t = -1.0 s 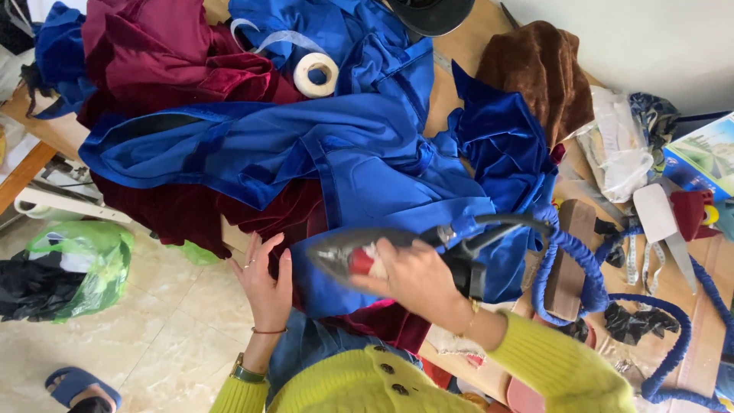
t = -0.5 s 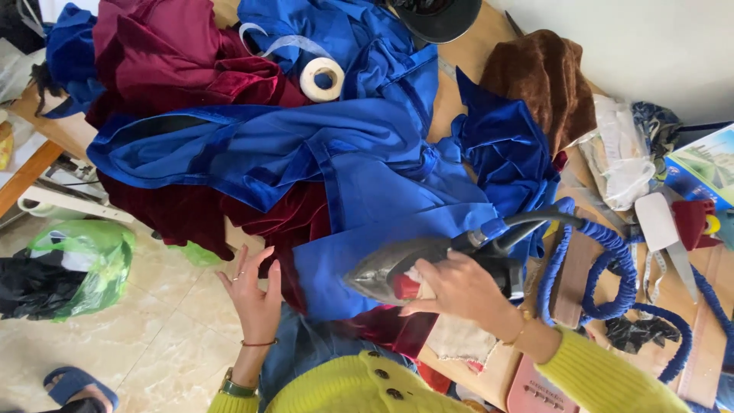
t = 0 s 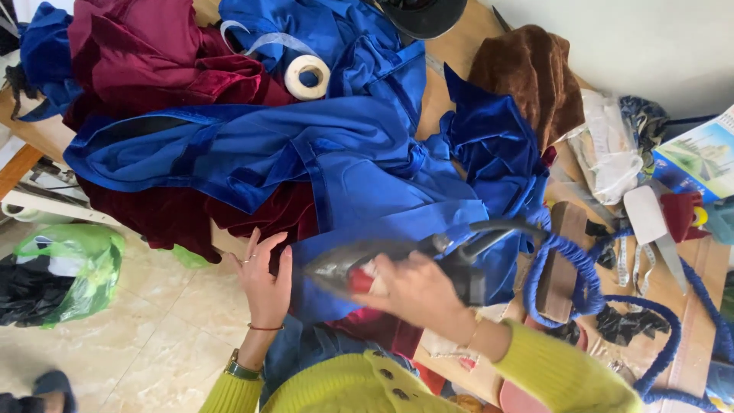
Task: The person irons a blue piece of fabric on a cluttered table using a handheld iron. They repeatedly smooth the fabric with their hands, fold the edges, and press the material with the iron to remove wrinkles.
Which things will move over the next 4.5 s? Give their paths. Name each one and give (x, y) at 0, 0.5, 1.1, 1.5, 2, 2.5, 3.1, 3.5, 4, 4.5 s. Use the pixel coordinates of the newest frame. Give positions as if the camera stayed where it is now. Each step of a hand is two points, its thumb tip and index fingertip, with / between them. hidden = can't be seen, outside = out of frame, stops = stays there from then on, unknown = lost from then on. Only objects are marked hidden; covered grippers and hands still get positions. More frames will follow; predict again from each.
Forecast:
steam iron with blue hose: (373, 273) (407, 260) (378, 261) (379, 264) (466, 339) (573, 403) (542, 383) stops
wooden pressing block: (564, 262) (564, 262) (564, 262) (564, 262) (564, 262) (564, 262) (564, 262) (553, 252) (379, 268) (373, 263)
blue velvet fabric strip: (390, 232) (390, 232) (390, 232) (390, 232) (390, 232) (517, 284) (491, 265) stops
left hand: (287, 249)/(288, 239) (284, 256)/(279, 246) (288, 252)/(286, 246) (290, 253)/(285, 245) (299, 262)/(297, 260) (546, 359)/(545, 359) (413, 314)/(418, 271) (338, 312)/(312, 275) (304, 301)/(294, 271) (281, 286)/(279, 260)
right hand: (353, 304)/(383, 273) (394, 289)/(421, 260) (361, 285)/(388, 257) (371, 289)/(391, 258) (473, 348)/(477, 324) (575, 404)/(587, 380) (550, 268)/(575, 253) (536, 238)/(570, 212) (365, 288)/(336, 277) (360, 290)/(331, 274)

